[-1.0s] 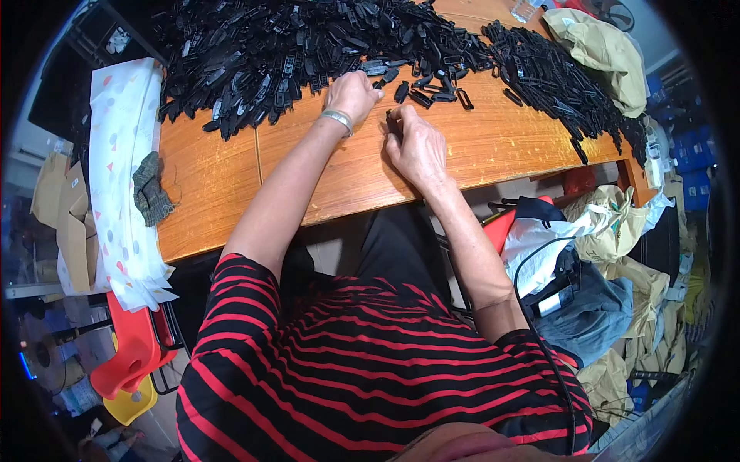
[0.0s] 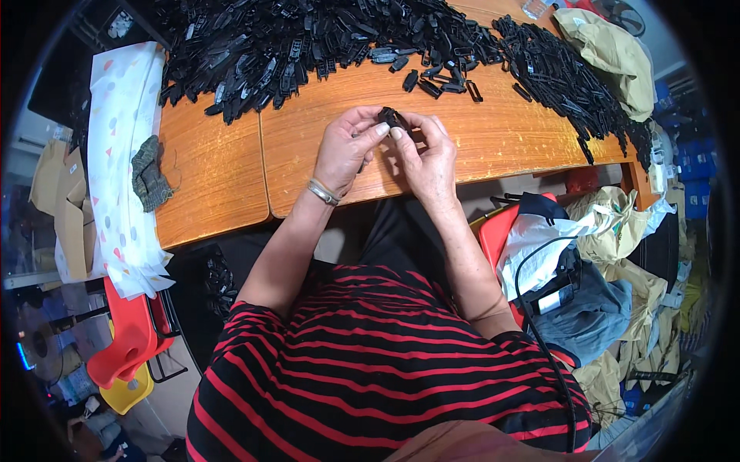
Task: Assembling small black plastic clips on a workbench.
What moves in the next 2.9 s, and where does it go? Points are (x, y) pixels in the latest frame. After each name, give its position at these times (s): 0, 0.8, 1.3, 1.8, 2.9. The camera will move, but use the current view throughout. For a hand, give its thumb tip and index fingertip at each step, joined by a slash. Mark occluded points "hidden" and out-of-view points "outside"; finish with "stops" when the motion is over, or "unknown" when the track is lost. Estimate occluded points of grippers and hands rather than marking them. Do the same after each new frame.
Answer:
black plastic clip body: (387, 117) (385, 142) hidden hidden hidden
black plastic clip frame: (404, 126) (388, 150) hidden hidden hidden
black plastic clip body: hidden hidden hidden (390, 119) (385, 104)
black plastic clip frame: (429, 88) (429, 88) (429, 88) (403, 118) (418, 108)
left hand: (384, 127)/(385, 114) (380, 124)/(394, 135) (214, 210)/(218, 224) (371, 136)/(375, 116) (386, 110)/(384, 97)
right hand: (397, 129)/(403, 117) (376, 156)/(393, 128) (401, 112)/(410, 96) (400, 124)/(403, 112) (420, 115)/(424, 103)

